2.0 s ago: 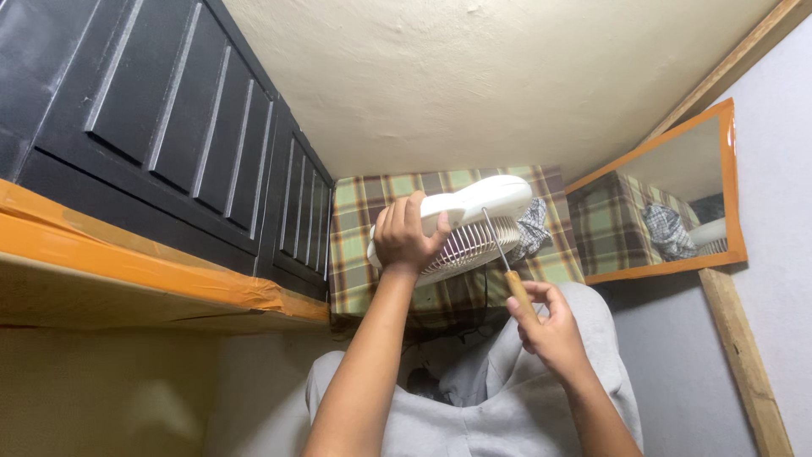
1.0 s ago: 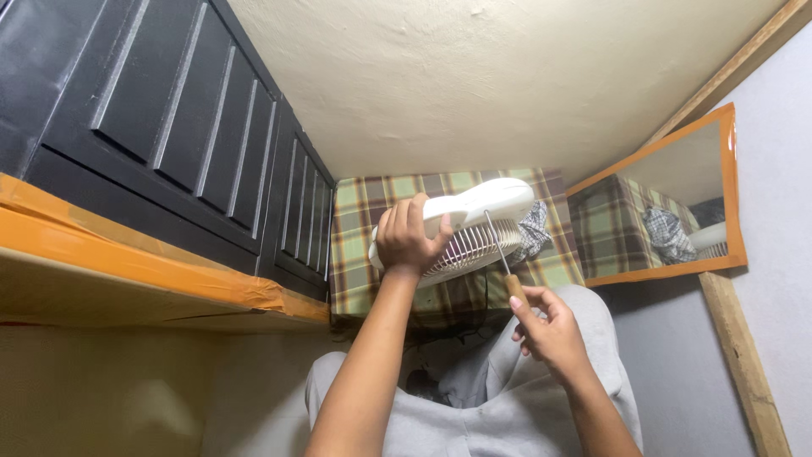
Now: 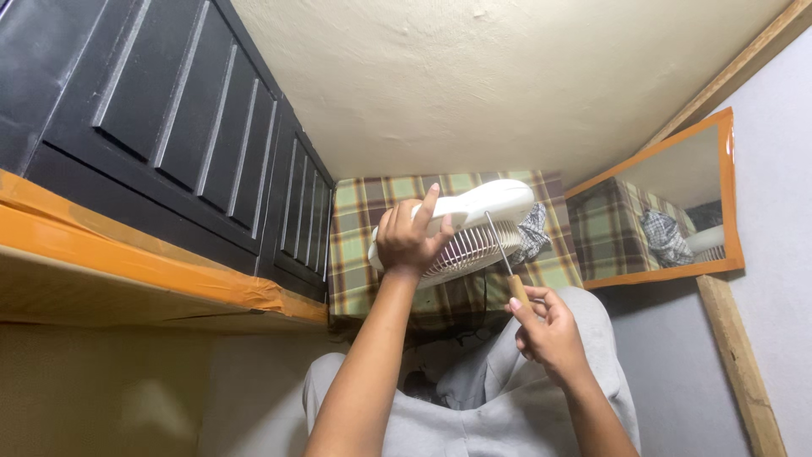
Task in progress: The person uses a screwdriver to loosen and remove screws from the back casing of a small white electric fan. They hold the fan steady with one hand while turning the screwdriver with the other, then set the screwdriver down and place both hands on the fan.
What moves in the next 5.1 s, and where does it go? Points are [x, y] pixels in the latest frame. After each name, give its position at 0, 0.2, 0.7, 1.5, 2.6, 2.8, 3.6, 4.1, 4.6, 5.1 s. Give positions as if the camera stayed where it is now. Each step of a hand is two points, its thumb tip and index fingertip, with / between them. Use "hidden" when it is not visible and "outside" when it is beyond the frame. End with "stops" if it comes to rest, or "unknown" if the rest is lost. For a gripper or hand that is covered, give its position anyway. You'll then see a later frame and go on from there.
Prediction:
wooden-handled screwdriver: [513, 275] [514, 275] [515, 276] [515, 275] [518, 274] [517, 272] [518, 271] [521, 269] [539, 289] [518, 274]
left hand: [448, 213]/[435, 187] [450, 214]/[436, 189] [452, 214]/[431, 182] [451, 214]/[428, 197] stops
right hand: [516, 302]/[517, 292] [529, 296]/[516, 291] [529, 298]/[518, 287] [522, 301]/[521, 291] [539, 294]/[523, 287] [521, 300]/[527, 289] [537, 295]/[524, 290] [538, 294]/[529, 283] [554, 312]/[557, 289] [532, 301]/[533, 275]

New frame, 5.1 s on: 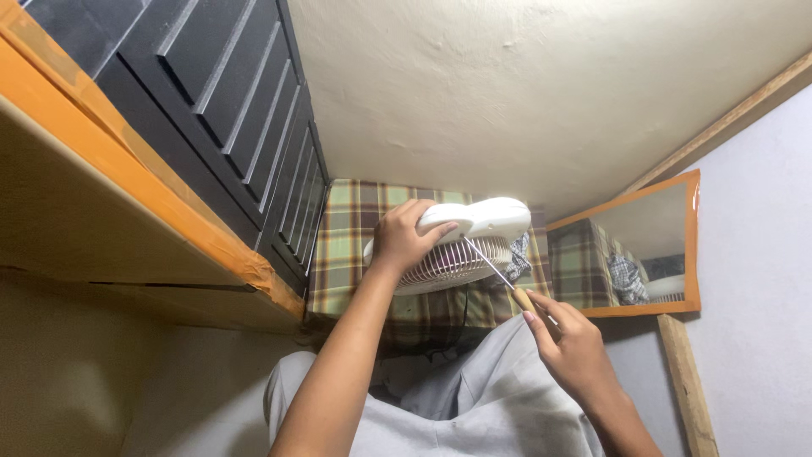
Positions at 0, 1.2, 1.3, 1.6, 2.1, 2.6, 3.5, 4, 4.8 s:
wooden-handled screwdriver: [515, 291] [483, 296] [480, 297] [502, 314] [545, 300] [541, 283] [544, 351] [522, 368] [479, 337]
left hand: [455, 227]/[437, 210] [457, 224]/[437, 211] [457, 224]/[436, 211] [456, 223]/[436, 210] [454, 224]/[433, 212] [453, 221]/[434, 212] [452, 214]/[435, 203] [451, 210]/[441, 200] [425, 237]/[413, 211]
right hand: [526, 317]/[529, 293] [497, 302]/[483, 314] [484, 309]/[483, 316] [514, 329]/[500, 331] [550, 313]/[538, 322] [542, 301]/[541, 295] [561, 361]/[544, 358] [535, 386]/[523, 375] [488, 357]/[480, 342]

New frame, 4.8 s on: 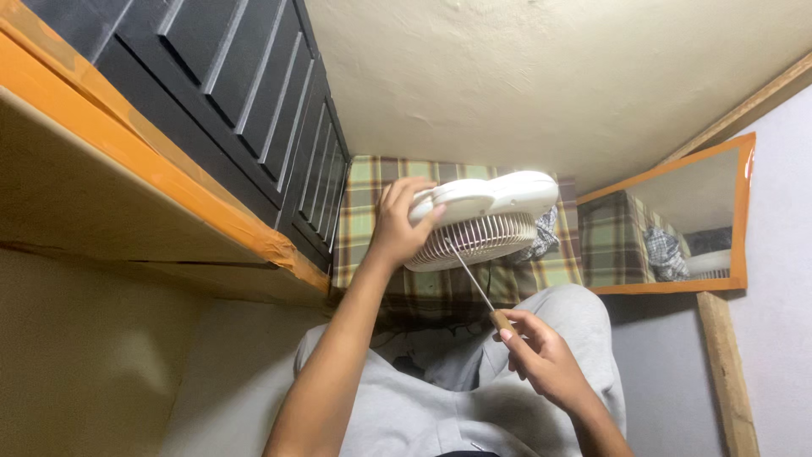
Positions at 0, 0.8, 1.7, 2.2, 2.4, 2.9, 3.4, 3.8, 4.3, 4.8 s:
wooden-handled screwdriver: [495, 312] [433, 320] [409, 311] [413, 312] [411, 308] [413, 307] [421, 296] stops
left hand: [441, 208]/[429, 182] [433, 304]/[441, 295] [411, 295]/[416, 282] [414, 295]/[420, 282] [411, 293]/[416, 279] [415, 291]/[420, 277] [430, 300]/[422, 273] [420, 298]/[422, 287] [422, 296]/[433, 291] [410, 305]/[430, 299]
right hand: [503, 332]/[495, 317] [467, 306]/[469, 290] [438, 203]/[446, 184] stops

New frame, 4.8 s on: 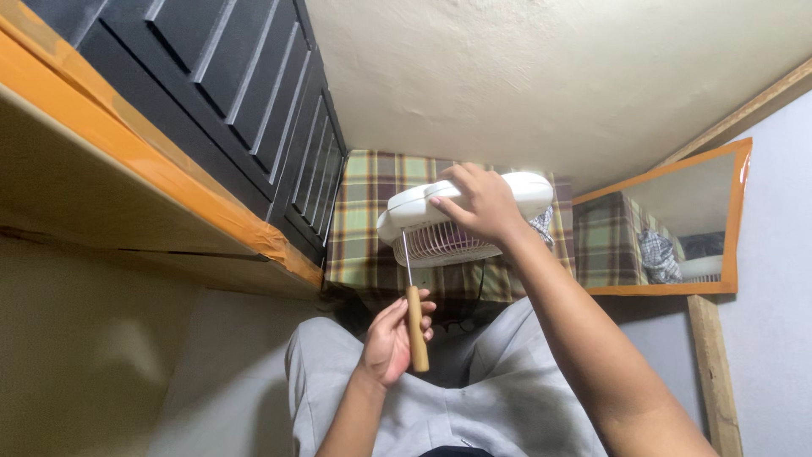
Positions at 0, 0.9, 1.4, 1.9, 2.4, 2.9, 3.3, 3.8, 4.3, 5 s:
wooden-handled screwdriver: [412, 293] [410, 293] [415, 292] [409, 292] [408, 293] [412, 290] [407, 292] [394, 331] [388, 305] [393, 296]
left hand: [404, 300]/[425, 293] [412, 302]/[414, 296] [409, 299]/[422, 287] [400, 299]/[420, 287] [393, 297]/[417, 286] [404, 298]/[422, 289] [420, 297]/[414, 292] [395, 334]/[404, 330] [390, 308]/[399, 303] [395, 300]/[399, 294]

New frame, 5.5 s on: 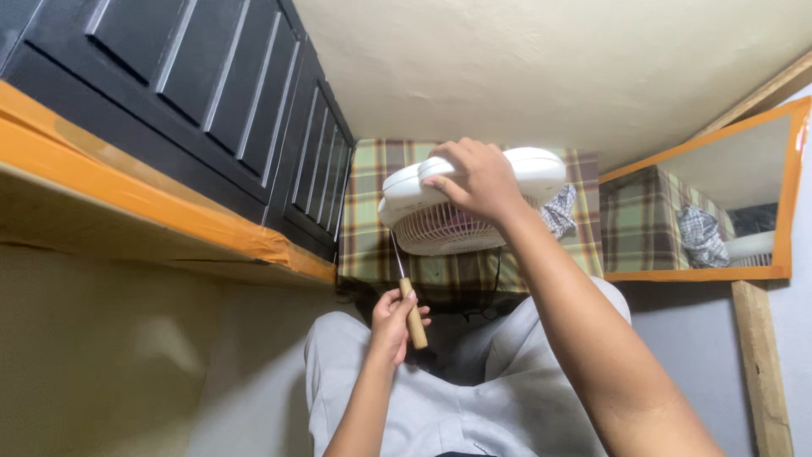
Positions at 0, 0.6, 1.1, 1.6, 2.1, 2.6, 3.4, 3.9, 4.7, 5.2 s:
left hand: [411, 294]/[409, 291] [395, 290]/[417, 290] [395, 286]/[396, 290] [402, 289]/[398, 285] [418, 294]/[402, 290] [410, 296]/[410, 288] [401, 295]/[407, 292] [395, 293]/[402, 285] [408, 294]/[405, 292] [394, 290]/[402, 291]

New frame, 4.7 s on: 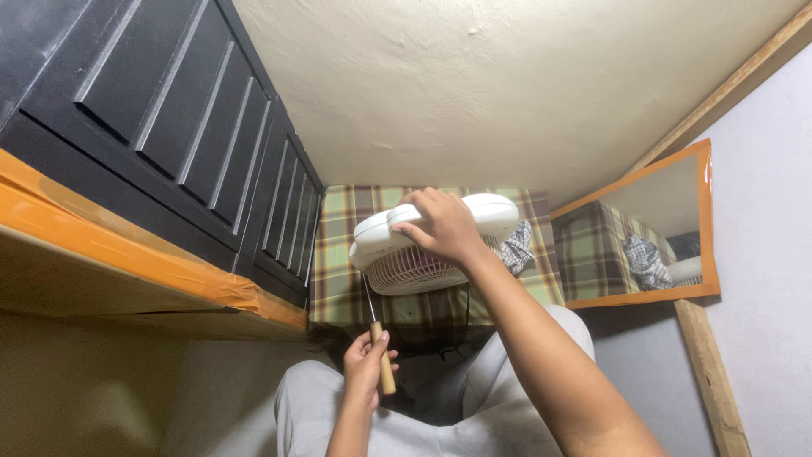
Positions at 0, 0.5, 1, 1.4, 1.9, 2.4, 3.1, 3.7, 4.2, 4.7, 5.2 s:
wooden-handled screwdriver: [376, 325] [370, 327] [373, 326] [374, 324] [369, 322] [375, 322] [374, 325] [373, 328] [369, 328] [370, 327] [370, 349]
left hand: [385, 335]/[383, 333] [371, 331]/[380, 331] [368, 337]/[377, 329] [379, 330]/[381, 332] [371, 330]/[383, 329] [380, 328]/[377, 331] [381, 336]/[381, 335] [369, 340]/[385, 333] [380, 339]/[369, 341] [375, 342]/[377, 335] [374, 371]/[371, 355]
right hand: [393, 229]/[404, 211] [392, 228]/[403, 209] [391, 228]/[402, 210] [392, 228]/[403, 209] [393, 225]/[404, 204] [391, 227]/[403, 206] [392, 230]/[404, 209] [392, 231]/[402, 213] [408, 205]/[399, 209] stops

